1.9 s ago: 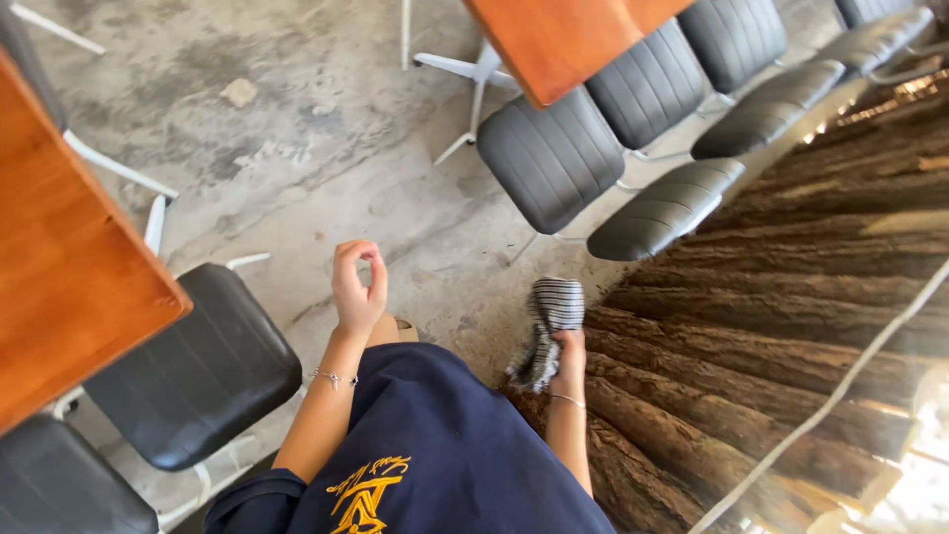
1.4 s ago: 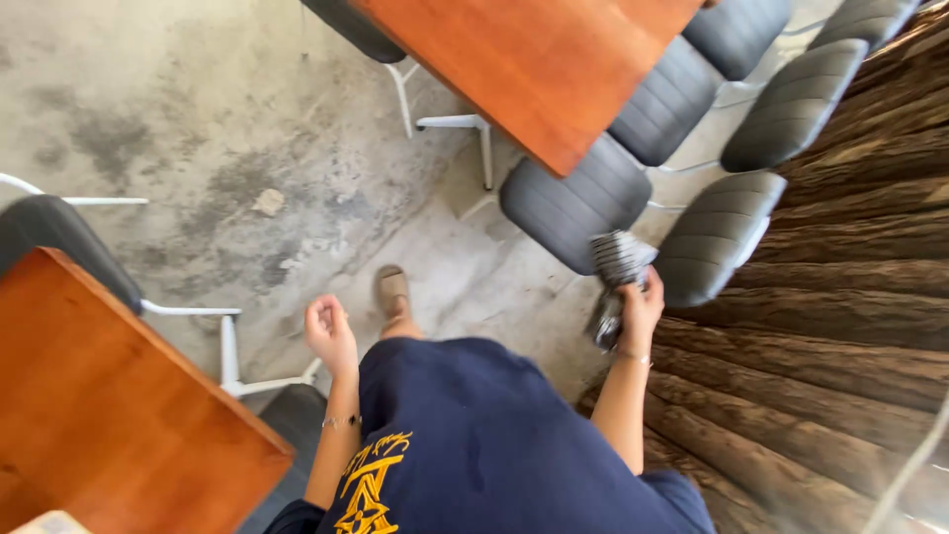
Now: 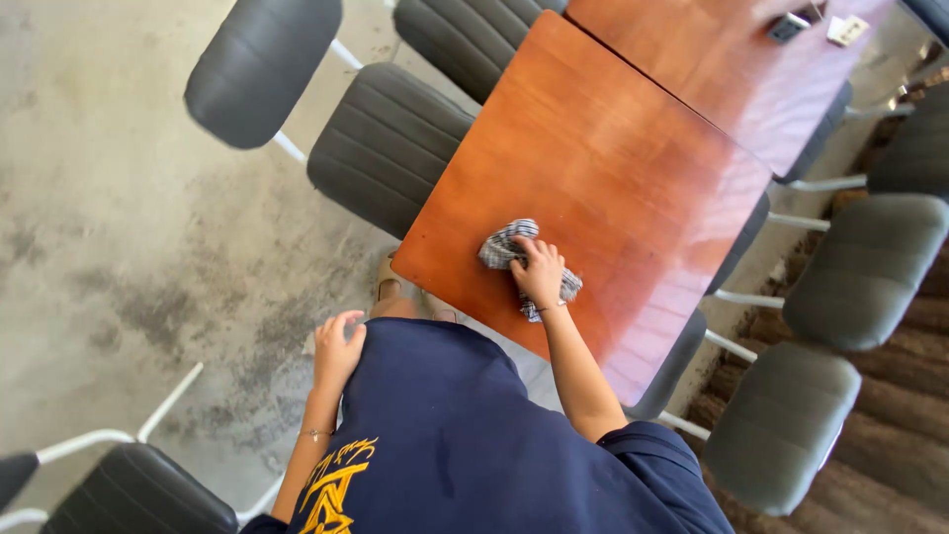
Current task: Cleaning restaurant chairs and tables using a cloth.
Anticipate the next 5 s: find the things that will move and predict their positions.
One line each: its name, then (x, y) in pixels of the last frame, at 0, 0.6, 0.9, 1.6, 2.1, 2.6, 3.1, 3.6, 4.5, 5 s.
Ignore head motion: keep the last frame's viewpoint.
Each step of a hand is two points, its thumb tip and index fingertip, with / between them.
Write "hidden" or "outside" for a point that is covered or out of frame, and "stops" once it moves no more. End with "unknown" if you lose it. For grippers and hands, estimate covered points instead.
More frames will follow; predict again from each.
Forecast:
black-and-white checkered cloth: (523, 264) (464, 266) (455, 278) (463, 250) (580, 85) (586, 98) (592, 110) (513, 284) (625, 195) (609, 235)
left hand: (364, 322)/(361, 310) (433, 294)/(473, 248) (421, 294)/(451, 264) (451, 247)/(464, 225) (570, 88)/(582, 65) unknown
right hand: (516, 259)/(519, 237) (457, 288)/(473, 252) (453, 301)/(460, 272) (471, 252)/(474, 233) (587, 91)/(589, 76) unknown

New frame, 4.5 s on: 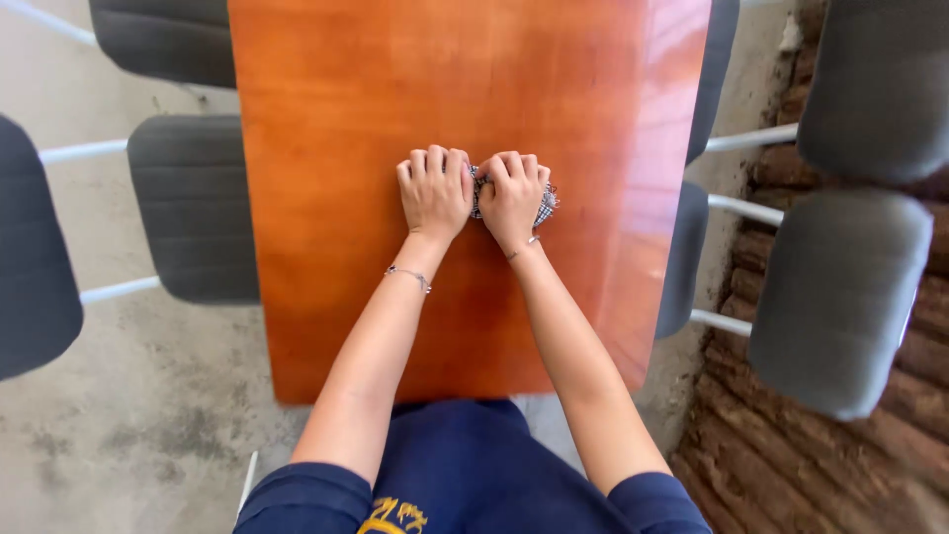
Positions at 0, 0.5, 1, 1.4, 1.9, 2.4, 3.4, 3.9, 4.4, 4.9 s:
black-and-white checkered cloth: (489, 193) (496, 257) (502, 317) (507, 361) (568, 321) (654, 31) (658, 233) (635, 336) (701, 4) outside

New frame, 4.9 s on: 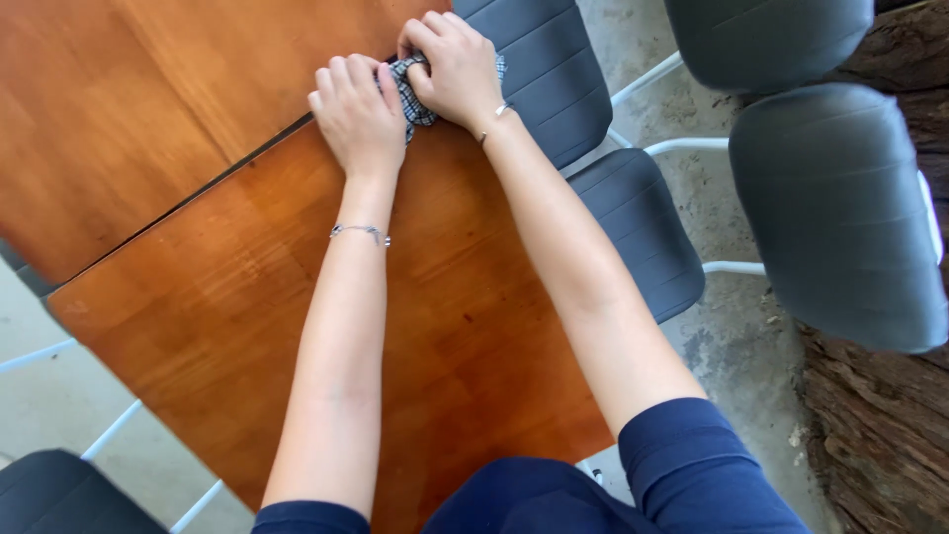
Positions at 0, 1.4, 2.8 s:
black-and-white checkered cloth: (421, 89) outside outside
left hand: (382, 64)/(371, 71) outside/(455, 532) outside
right hand: (412, 60)/(410, 54) outside/(479, 518) outside

